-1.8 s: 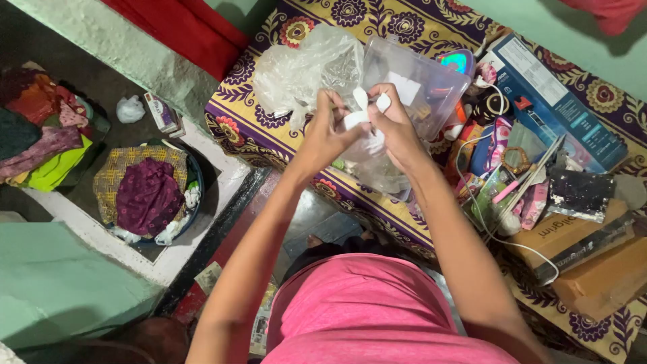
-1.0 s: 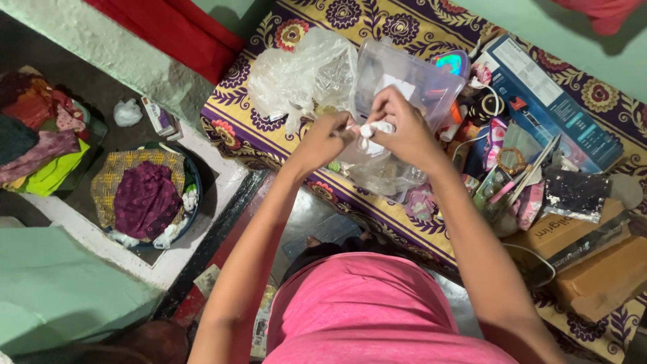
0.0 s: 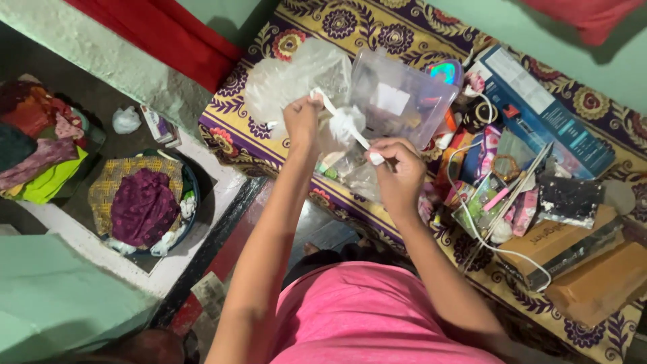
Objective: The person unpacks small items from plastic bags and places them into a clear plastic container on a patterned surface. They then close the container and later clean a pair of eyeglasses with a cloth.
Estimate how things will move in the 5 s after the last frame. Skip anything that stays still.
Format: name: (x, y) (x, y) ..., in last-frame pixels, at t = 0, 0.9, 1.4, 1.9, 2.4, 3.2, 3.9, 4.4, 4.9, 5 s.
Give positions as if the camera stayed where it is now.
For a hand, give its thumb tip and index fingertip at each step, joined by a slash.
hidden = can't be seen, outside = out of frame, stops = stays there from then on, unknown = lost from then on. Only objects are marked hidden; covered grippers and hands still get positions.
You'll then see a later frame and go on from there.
small white plastic bag: (346, 123) (372, 155) (325, 161) (294, 151) (291, 158) (248, 167) (289, 141) (300, 147) stops
large translucent plastic bag: (297, 81) (297, 81) (297, 81) (297, 81) (292, 88) (310, 100) (326, 85) stops
clear plastic container with hinged lid: (386, 121) (386, 121) (386, 121) (386, 121) (386, 121) (386, 121) (377, 127) (391, 145) (398, 152) (398, 152)
clear plastic bag with beige contents: (366, 180) (366, 180) (366, 180) (373, 178) (378, 176) (378, 176) (378, 176) (378, 176) (403, 205) (409, 207)
left hand: (316, 97)/(326, 100) (370, 142)/(363, 112) (321, 150)/(321, 149) (305, 150)/(300, 141) (299, 165)/(294, 156) (255, 167)/(252, 162) (305, 152)/(296, 131) (336, 173)/(339, 154) (386, 196)/(394, 185) (384, 206)/(387, 189)
right hand: (369, 155)/(373, 156) (383, 144)/(368, 141) (342, 163)/(343, 143) (366, 188)/(378, 167) (298, 135)/(290, 81) (321, 130)/(301, 123) (328, 130)/(321, 94) (400, 209)/(398, 199) (414, 207)/(427, 185) (424, 217)/(438, 194)

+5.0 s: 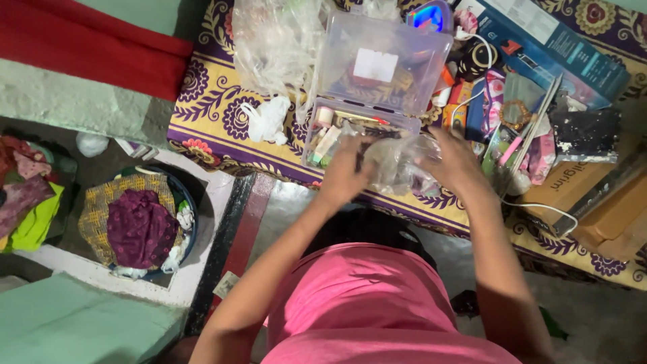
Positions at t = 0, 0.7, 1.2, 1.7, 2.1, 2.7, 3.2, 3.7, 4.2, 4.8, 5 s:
clear plastic bag with beige contents: (397, 164) (404, 151) (384, 140) (364, 127) (375, 125) (377, 135) (383, 136) (376, 156) (364, 145) (380, 155) (392, 157)
left hand: (374, 161)/(372, 141) (391, 151)/(382, 98) (378, 140)/(381, 140) (355, 108)/(367, 107) (352, 128)/(354, 125) (365, 105)/(363, 106) (372, 117)/(370, 123) (359, 143)/(369, 132) (340, 147)/(355, 138) (342, 154)/(363, 140) (357, 146)/(369, 142)
right hand: (418, 161)/(429, 133) (402, 129)/(407, 123) (428, 86)/(425, 80) (400, 112)/(397, 109) (408, 112)/(404, 104) (387, 141)/(384, 136) (357, 160)/(382, 144) (354, 153)/(361, 111) (354, 145)/(355, 128) (374, 144)/(368, 146) (373, 140)/(374, 152)

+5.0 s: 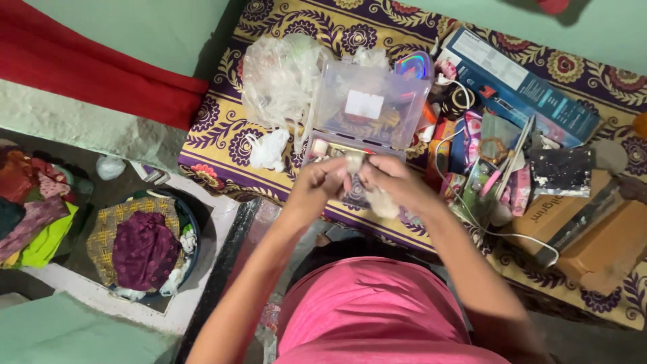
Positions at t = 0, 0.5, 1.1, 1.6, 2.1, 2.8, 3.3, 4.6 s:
clear plastic bag with beige contents: (366, 180) (364, 185) (383, 156) (365, 174) (376, 165) (376, 183) (389, 186) (374, 174)
left hand: (346, 175)/(358, 172) (350, 159)/(357, 160) (354, 154)/(353, 143) (341, 141)/(343, 132) (355, 152)/(361, 147) (365, 176)/(373, 146) (378, 182)/(387, 152) (378, 173)/(368, 132)
right hand: (363, 171)/(364, 182) (361, 186)/(359, 157) (391, 146)/(390, 140) (366, 186)/(366, 177) (370, 182)/(369, 176) (388, 177)/(382, 171) (390, 165)/(400, 146) (384, 165)/(381, 158)

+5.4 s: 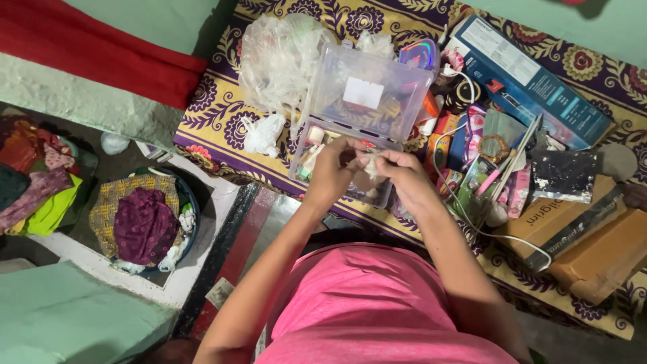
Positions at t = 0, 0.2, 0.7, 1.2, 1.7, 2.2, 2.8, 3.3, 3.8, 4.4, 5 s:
clear plastic bag with beige contents: (369, 170) (368, 172) (372, 163) (373, 168) (374, 162) (373, 162) (371, 166) (367, 164) (380, 160) (384, 167) (378, 163)
left hand: (366, 160)/(366, 152) (368, 158)/(365, 154) (367, 147)/(367, 145) (368, 164)/(371, 148) (365, 164)/(369, 163) (362, 158)/(360, 158) (367, 159)/(365, 161) (365, 158)/(363, 157) (385, 170)/(380, 151) (379, 156)/(385, 155) (374, 150)/(385, 149)
right hand: (377, 161)/(368, 161) (383, 163)/(365, 156) (386, 155)/(373, 154) (383, 163)/(373, 156) (377, 163)/(372, 162) (371, 161)/(384, 150) (371, 169)/(376, 155) (365, 174)/(363, 167) (388, 149)/(386, 154) (404, 133)/(393, 135) (410, 123)/(406, 124)

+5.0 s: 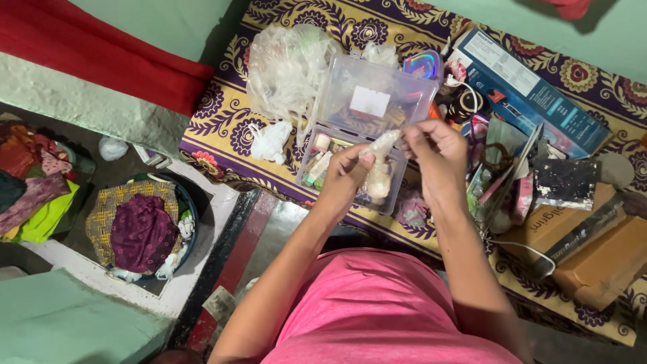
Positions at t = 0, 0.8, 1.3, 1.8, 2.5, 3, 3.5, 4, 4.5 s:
clear plastic bag with beige contents: (378, 167) (394, 167) (392, 189) (261, 138) (254, 137) stops
small clear plastic pouch: hidden hidden (338, 162) (338, 162) (354, 146) (333, 144) (270, 145) (281, 143) (280, 141)
small white carton with mint green end: (318, 168) (318, 168) (318, 168) (318, 168) (318, 168) (318, 163) (318, 159) (341, 143) (354, 147)
left hand: (374, 154)/(384, 153) (380, 177)/(383, 163) (396, 171)/(401, 180) (250, 139)/(246, 136) (262, 151)/(241, 136) (322, 155)/(321, 146) (264, 162)/(258, 158) (279, 158)/(264, 146) (279, 155)/(271, 145)
right hand: (409, 128)/(405, 129) (410, 121)/(413, 118) (421, 114)/(421, 113) (369, 152)/(366, 147) (364, 161)/(362, 158) (351, 157)/(348, 146) (333, 181)/(322, 168) (351, 162)/(350, 147) (367, 152)/(357, 145)

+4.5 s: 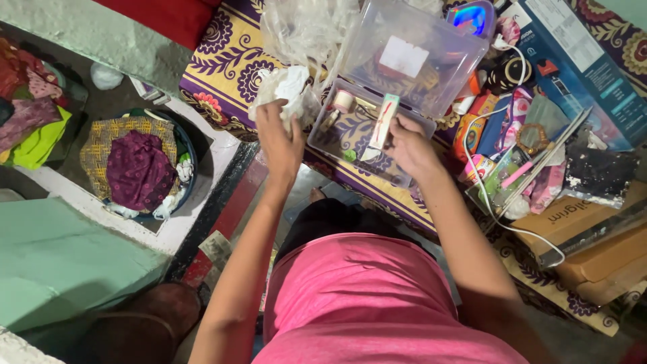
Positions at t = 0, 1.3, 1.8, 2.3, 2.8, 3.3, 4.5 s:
small white carton with mint green end: (383, 121) (296, 105) (354, 123) (338, 116) (226, 68) (239, 80) (261, 71)
thin dark cord: hidden (381, 127) (377, 129) (370, 132) (236, 68) (252, 80) hidden
slim yellow tube with red tip: (386, 109) (386, 109) (386, 109) (386, 109) (375, 108) (374, 113) (270, 45)
small pale pink bottle: (343, 100) (343, 100) (343, 100) (343, 100) (343, 100) (343, 100) (373, 114)
left hand: (293, 116)/(284, 104) (305, 116)/(292, 101) (377, 130)/(371, 139) (364, 120)/(360, 126) (242, 76)/(219, 67) (254, 89)/(244, 81) (269, 83)/(255, 65)
right hand: (390, 122)/(379, 112) (394, 138)/(394, 134) (382, 141)/(377, 140) (386, 129)/(380, 126) (392, 127)/(394, 122) (390, 140)/(393, 139) (375, 119)/(371, 113)

